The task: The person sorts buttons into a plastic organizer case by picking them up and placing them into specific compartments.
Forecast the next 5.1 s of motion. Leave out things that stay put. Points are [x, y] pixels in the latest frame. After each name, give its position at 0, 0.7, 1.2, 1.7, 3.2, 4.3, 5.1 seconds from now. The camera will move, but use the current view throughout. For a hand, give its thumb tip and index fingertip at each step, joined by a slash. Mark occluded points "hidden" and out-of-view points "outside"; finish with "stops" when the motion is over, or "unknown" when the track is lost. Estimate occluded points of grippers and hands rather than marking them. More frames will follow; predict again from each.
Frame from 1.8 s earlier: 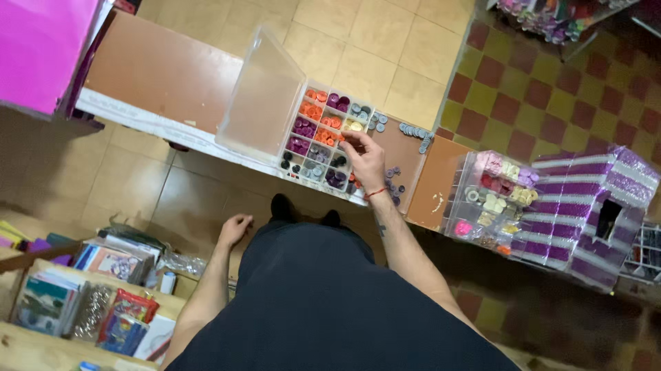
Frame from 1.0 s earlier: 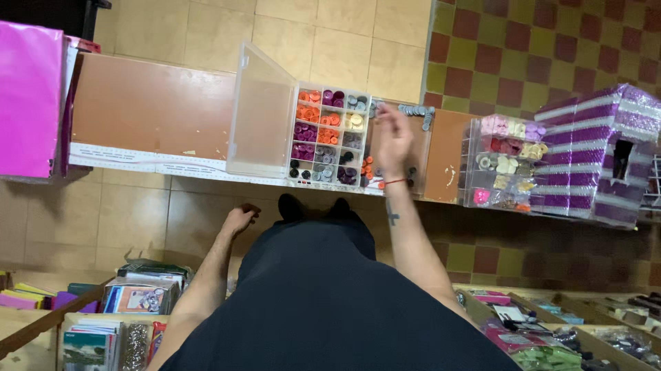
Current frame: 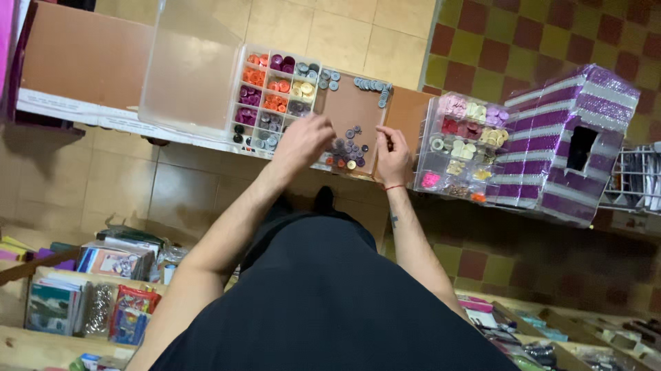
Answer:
orange button: hidden hidden [346, 137] [341, 135] [317, 134] hidden hidden
left hand: [330, 140]/[327, 141] [339, 135]/[336, 131] [345, 138]/[340, 126] [339, 138]/[338, 130] [312, 131]/[316, 137] [217, 191]/[216, 201] [228, 182]/[230, 185]
right hand: [380, 134]/[377, 128] [379, 144]/[376, 139] [346, 141]/[346, 129] [339, 141]/[341, 127] [312, 140]/[315, 126] [294, 86]/[294, 73] [312, 139]/[312, 133]

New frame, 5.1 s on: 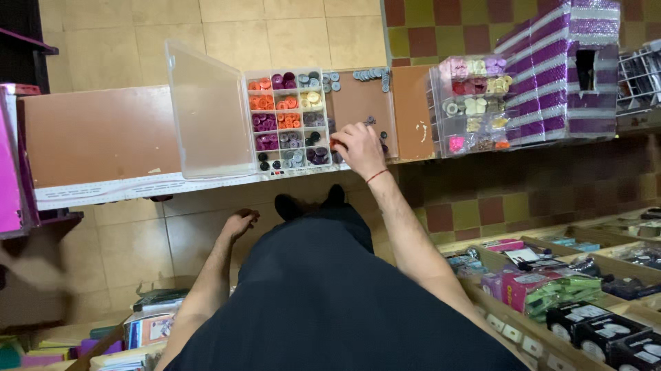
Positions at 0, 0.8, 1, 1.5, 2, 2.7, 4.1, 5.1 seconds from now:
orange button: [334, 142] [351, 124] [356, 118] [368, 124] [369, 126] [356, 130] hidden hidden
orange button: hidden hidden hidden hidden hidden hidden [343, 130] [316, 133]
left hand: [258, 212]/[259, 215] [284, 206]/[286, 212] [315, 194]/[317, 196] [371, 129]/[373, 118] [371, 127]/[364, 120] [350, 134]/[352, 146] [254, 217]/[256, 218] [291, 186]/[298, 186]
right hand: [335, 144]/[333, 139] [347, 119]/[345, 116] [358, 119]/[357, 106] [370, 126]/[369, 117] [371, 127]/[368, 116] [357, 136]/[353, 124] [364, 107]/[360, 101] [319, 131]/[319, 116]

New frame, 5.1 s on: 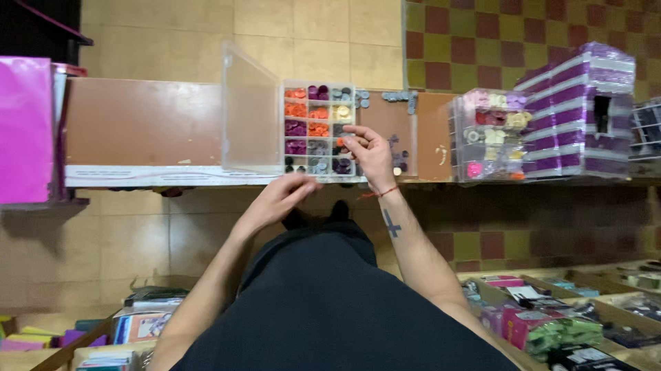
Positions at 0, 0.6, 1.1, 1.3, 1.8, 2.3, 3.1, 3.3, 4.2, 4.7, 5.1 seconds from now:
orange button: [341, 142] [313, 148] [309, 147] [319, 130] hidden hidden hidden hidden hidden hidden hidden
gray button: hidden hidden hidden hidden hidden hidden hidden hidden [396, 130] [373, 151] [350, 153]
left hand: [315, 187]/[320, 189] [308, 143]/[309, 149] [298, 144]/[306, 148] [298, 150]/[307, 152] [322, 167]/[327, 165] [380, 126]/[388, 118] [397, 118]/[395, 113] [391, 127]/[391, 120] [395, 134]/[390, 125] [369, 151]/[373, 149] [306, 183]/[320, 188]
right hand: [345, 140]/[346, 127] [313, 151]/[311, 141] [309, 148]/[307, 142] [322, 131]/[319, 128] [399, 136]/[393, 129] [421, 137]/[418, 129] [426, 138]/[421, 128] [426, 137]/[421, 129] [404, 138]/[406, 124] [375, 150]/[376, 150] [354, 152]/[352, 150]

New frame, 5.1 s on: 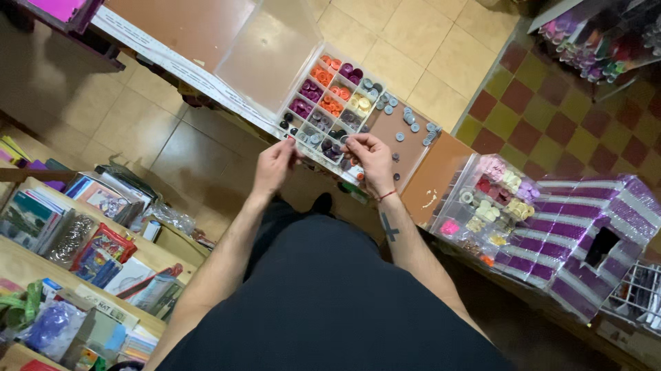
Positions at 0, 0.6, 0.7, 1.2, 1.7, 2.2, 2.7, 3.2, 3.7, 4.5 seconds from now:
gray button: [345, 139] [311, 142] hidden hidden hidden hidden hidden hidden hidden hidden
left hand: [290, 142]/[301, 155] [243, 185]/[242, 193] [236, 188]/[236, 198] [239, 177]/[238, 183] [335, 172]/[332, 179] [412, 125]/[413, 119] [406, 134]/[408, 126] [410, 140]/[408, 134] [395, 145]/[395, 144] [397, 153]/[398, 139]
right hand: [348, 140]/[348, 138] [311, 144]/[311, 139] [311, 140]/[311, 136] [423, 176]/[425, 168] [424, 172]/[424, 165] [426, 171]/[425, 164] [425, 171]/[424, 164] [429, 173]/[429, 164] [435, 171]/[433, 163] [393, 151]/[402, 138]

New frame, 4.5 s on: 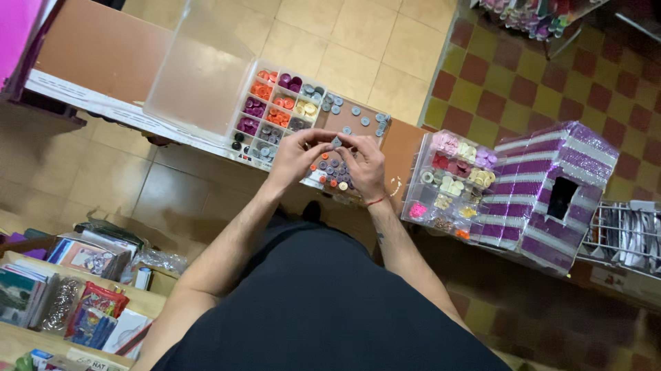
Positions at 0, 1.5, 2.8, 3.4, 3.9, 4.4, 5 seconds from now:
gray button: [354, 135] [354, 135] hidden [352, 136] [350, 144] [334, 143] [265, 151]
left hand: [339, 148]/[337, 135] [213, 207]/[214, 207] [344, 146]/[345, 138] [349, 139]/[351, 131] [344, 144]/[344, 137] [300, 135]/[309, 139] [224, 164]/[232, 176]
right hand: [335, 147]/[339, 133] [292, 150]/[283, 148] [377, 163]/[378, 154] [381, 162]/[381, 153] [346, 151]/[352, 139] [337, 141]/[337, 144] [263, 153]/[266, 145]

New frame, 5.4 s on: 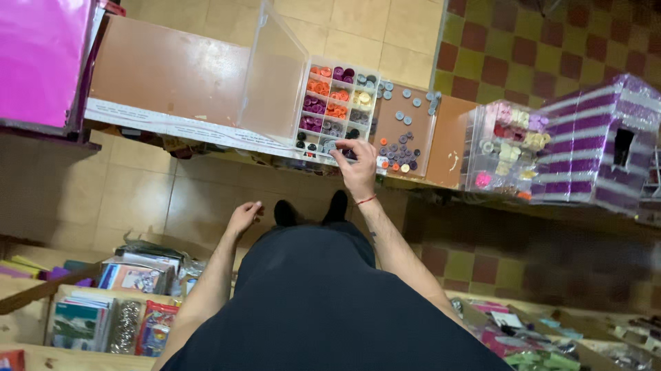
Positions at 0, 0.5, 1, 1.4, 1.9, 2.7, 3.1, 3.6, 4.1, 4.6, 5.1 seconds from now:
gray button: [399, 115] [399, 115] [399, 115] [407, 116] [419, 117] [396, 130] [365, 138] [333, 138] hidden hidden hidden
left hand: [266, 202]/[266, 208] [309, 181]/[310, 193] [394, 142]/[397, 136] [396, 121]/[393, 118] [416, 114]/[414, 116] [392, 136]/[398, 135] [326, 154]/[331, 148] [314, 188]/[317, 184] [369, 169]/[374, 166] [406, 123]/[411, 115] [424, 113]/[420, 116]
right hand: [329, 151]/[336, 144] [388, 142]/[390, 135] [431, 147]/[432, 139] [436, 140]/[434, 134] [443, 136]/[439, 128] [386, 135]/[383, 119] [357, 145]/[362, 129] [329, 148]/[329, 135] [433, 141]/[434, 136] [431, 142]/[431, 137] [434, 143]/[430, 141]

